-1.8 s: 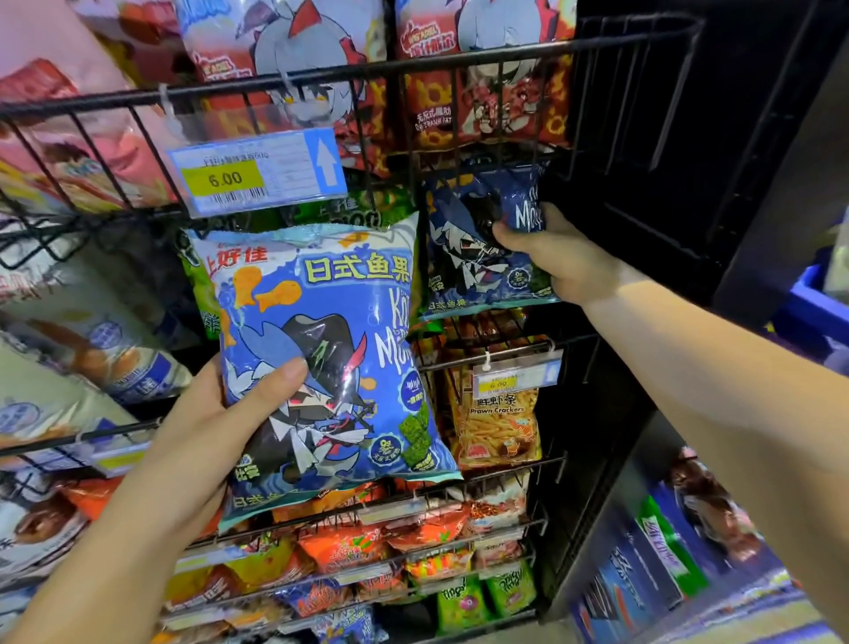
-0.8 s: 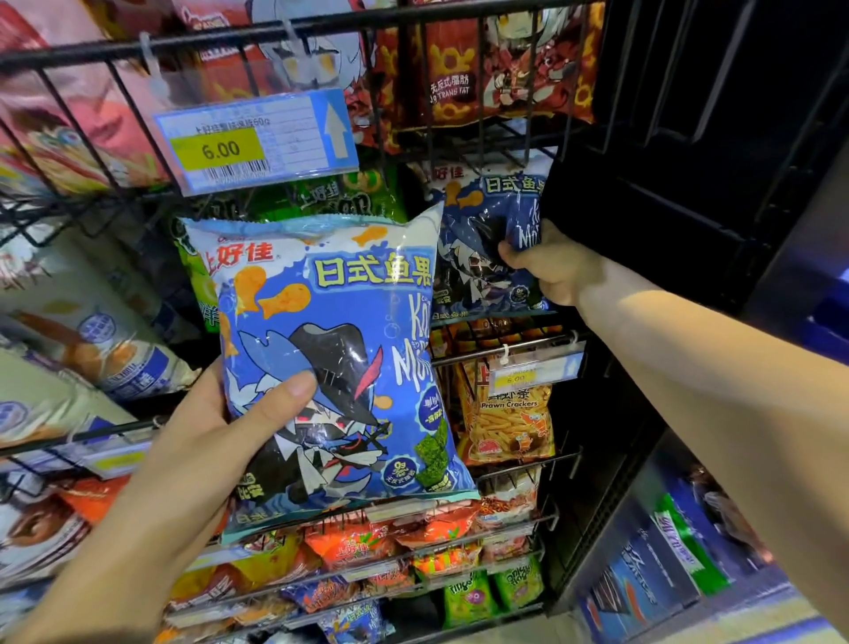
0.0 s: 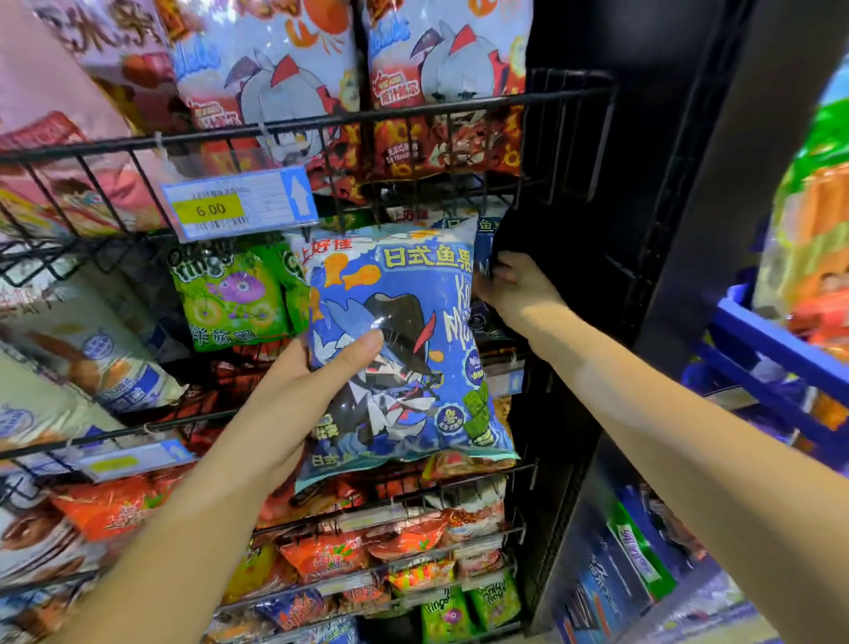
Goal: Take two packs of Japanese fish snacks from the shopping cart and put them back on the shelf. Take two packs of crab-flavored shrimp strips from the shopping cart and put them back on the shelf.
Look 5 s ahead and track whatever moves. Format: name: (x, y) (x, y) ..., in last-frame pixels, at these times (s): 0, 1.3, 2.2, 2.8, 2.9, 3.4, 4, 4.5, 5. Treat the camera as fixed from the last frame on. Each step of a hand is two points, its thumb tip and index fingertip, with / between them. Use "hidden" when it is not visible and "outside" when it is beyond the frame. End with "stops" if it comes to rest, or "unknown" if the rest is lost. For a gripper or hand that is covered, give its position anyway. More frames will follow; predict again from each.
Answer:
blue Japanese fish snack bag: (398, 352) (461, 283) (467, 277) (471, 275) (471, 275) (471, 275) hidden hidden hidden
left hand: (375, 342)/(372, 315) (449, 313)/(409, 255) (461, 328)/(405, 262) (488, 383)/(470, 284) (527, 400)/(518, 296) outside unknown
right hand: (463, 279)/(494, 261) (491, 287)/(507, 267) (510, 322)/(527, 269) (565, 368)/(578, 270) (605, 402)/(621, 295) outside unknown

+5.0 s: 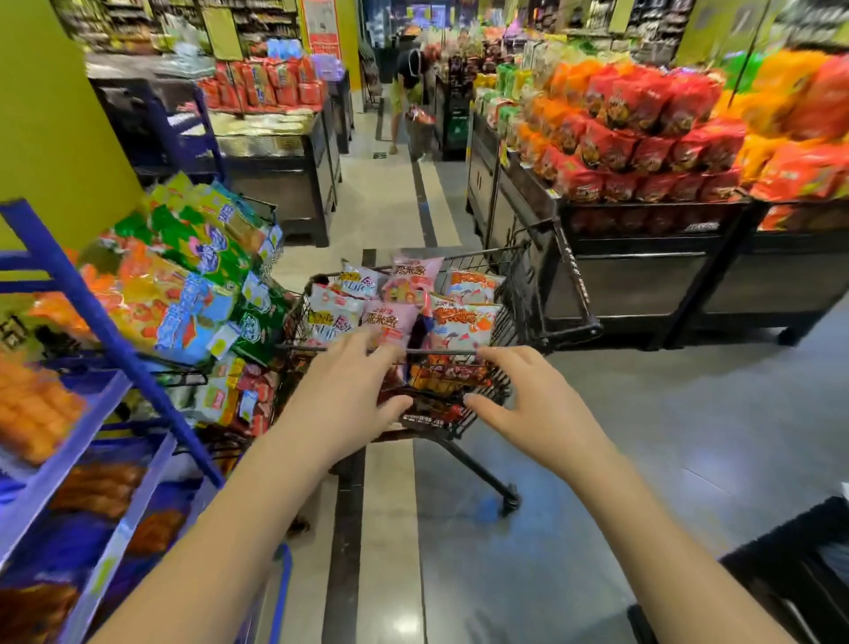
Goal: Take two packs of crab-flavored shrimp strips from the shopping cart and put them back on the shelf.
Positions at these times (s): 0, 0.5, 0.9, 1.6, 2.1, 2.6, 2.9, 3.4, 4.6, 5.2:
white and orange crab snack bag: (460, 335) (460, 335) (460, 335) (457, 338) (458, 341) (440, 314) (425, 295) (400, 290) (379, 242) (318, 280)
white and orange crab snack bag: (472, 287) (472, 287) (472, 287) (472, 287) (472, 287) (472, 287) (473, 291) (468, 303) (460, 246) (400, 248)
left hand: (413, 396)/(403, 344) (427, 322)/(423, 294) (446, 299)/(439, 281) (453, 338)/(438, 327) (452, 346)/(446, 333) (442, 293)/(430, 301) (427, 275)/(415, 284) (405, 264)/(385, 280) (381, 224)/(369, 236) (334, 260)/(314, 272)
right hand: (467, 394)/(476, 346) (461, 319)/(472, 292) (467, 289)/(473, 273) (470, 295)/(476, 283) (474, 294)/(480, 285) (481, 278)/(490, 275) (474, 290)/(489, 290) (461, 291)/(479, 303) (455, 232)/(468, 236) (407, 228)/(403, 232)

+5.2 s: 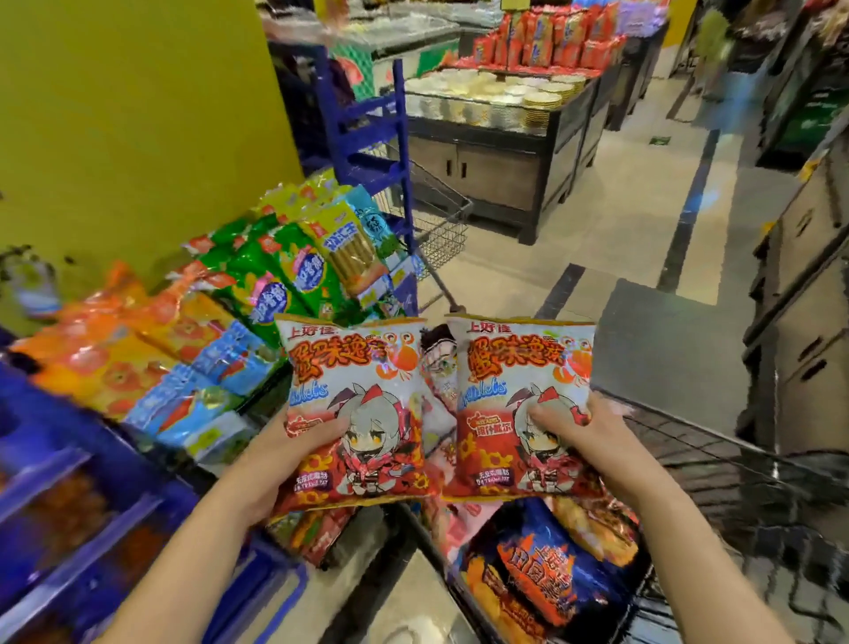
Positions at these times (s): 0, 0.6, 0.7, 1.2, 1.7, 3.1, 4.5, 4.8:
white and orange crab snack bag: (356, 412) outside outside hidden hidden hidden hidden hidden
white and orange crab snack bag: (521, 408) outside outside hidden hidden hidden hidden hidden
left hand: (354, 427)/(348, 403) outside outside unknown
right hand: (531, 408)/(538, 385) (145, 613)/(172, 525) outside/(48, 630) unknown

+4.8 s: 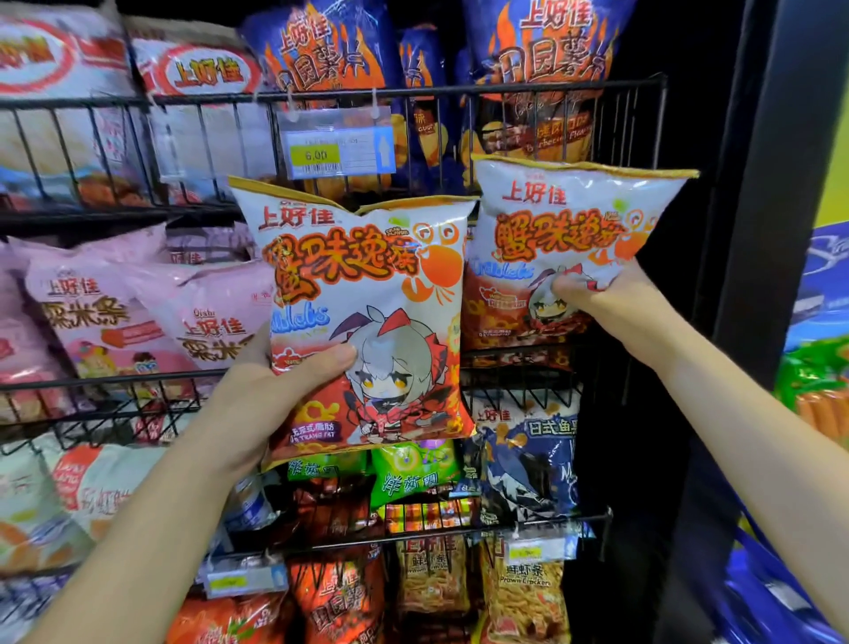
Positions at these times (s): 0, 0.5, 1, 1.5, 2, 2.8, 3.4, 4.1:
white and orange crab snack bag: (365, 323) (371, 326) (373, 341) (407, 315) (419, 242) (401, 288) (406, 296) (399, 290)
white and orange crab snack bag: (557, 255) (536, 294) (536, 302) (545, 294) (540, 271) stops
left hand: (354, 381)/(339, 323) (371, 376)/(341, 329) (366, 389)/(343, 341) (404, 355)/(377, 310) (403, 282)/(361, 241) (383, 302)/(334, 264) (389, 316)/(336, 265) (431, 383)/(413, 318)
right hand: (557, 288)/(565, 283) (527, 298)/(554, 283) (555, 309)/(595, 303) (548, 303)/(593, 248) (449, 269)/(471, 221) (415, 311)/(454, 293) (416, 327)/(459, 330) (464, 376)/(479, 308)

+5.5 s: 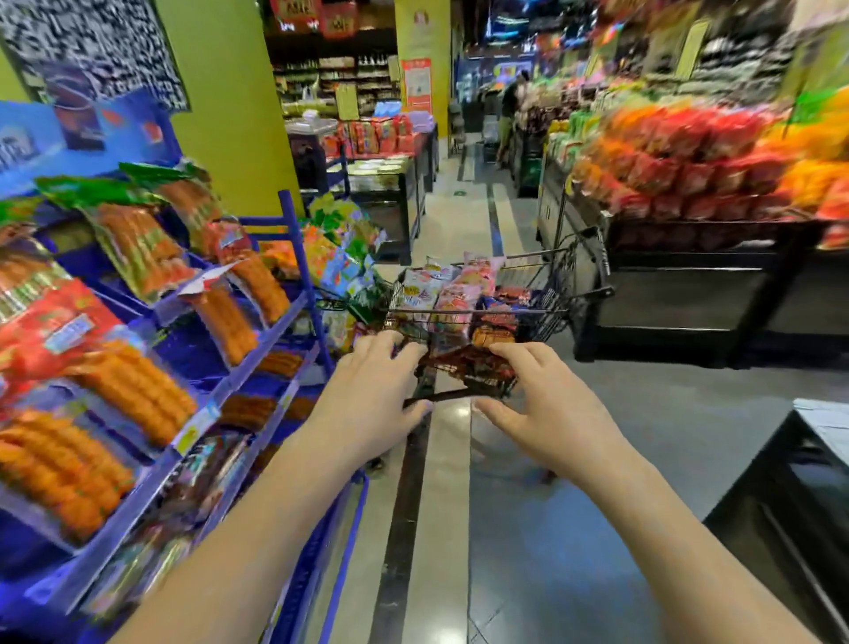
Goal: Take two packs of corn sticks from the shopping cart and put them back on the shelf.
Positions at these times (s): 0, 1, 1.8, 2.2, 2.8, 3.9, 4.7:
pink corn stick bag: (455, 308) (455, 308) (455, 308) (457, 307) (457, 330) (512, 286) (518, 256)
pink corn stick bag: (479, 275) (479, 275) (479, 275) (479, 275) (479, 275) (478, 274) (466, 251)
left hand: (434, 395)/(423, 335) (427, 273)/(426, 253) (448, 272)/(448, 261) (449, 275)/(449, 266) (442, 278)/(443, 272) (476, 269)/(471, 269) (468, 238)/(459, 249)
right hand: (478, 397)/(491, 339) (448, 274)/(460, 260) (463, 275)/(471, 269) (459, 292)/(472, 293) (450, 311)/(466, 319) (510, 266)/(518, 273) (513, 234)/(521, 242)

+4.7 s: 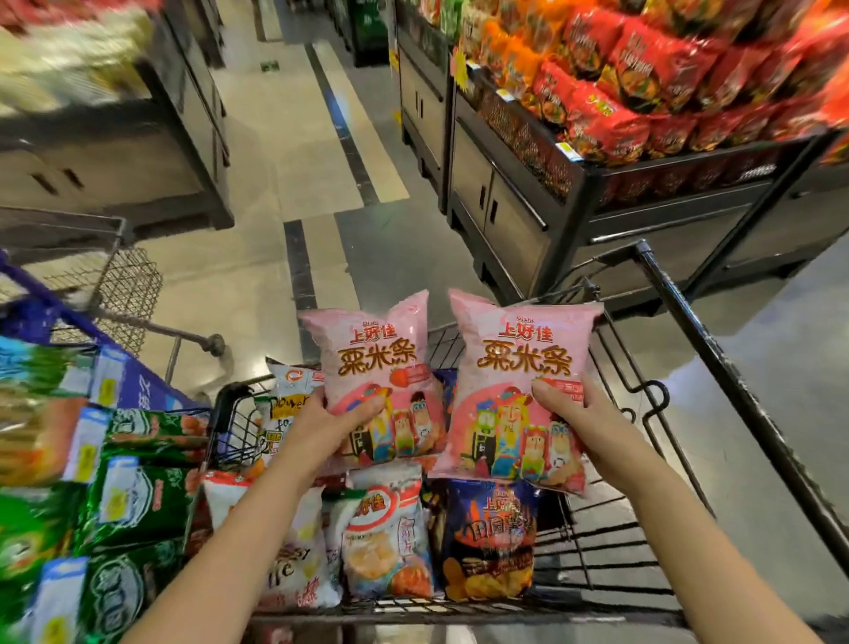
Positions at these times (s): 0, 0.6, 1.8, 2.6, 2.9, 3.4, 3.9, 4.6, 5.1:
pink corn stick bag: (520, 389) (379, 393) hidden hidden hidden hidden hidden hidden hidden
pink corn stick bag: (377, 382) (194, 539) hidden hidden hidden hidden hidden hidden hidden
left hand: (388, 399)/(355, 382) (213, 562)/(146, 542) unknown
right hand: (532, 390)/(534, 370) (386, 394)/(382, 362) unknown

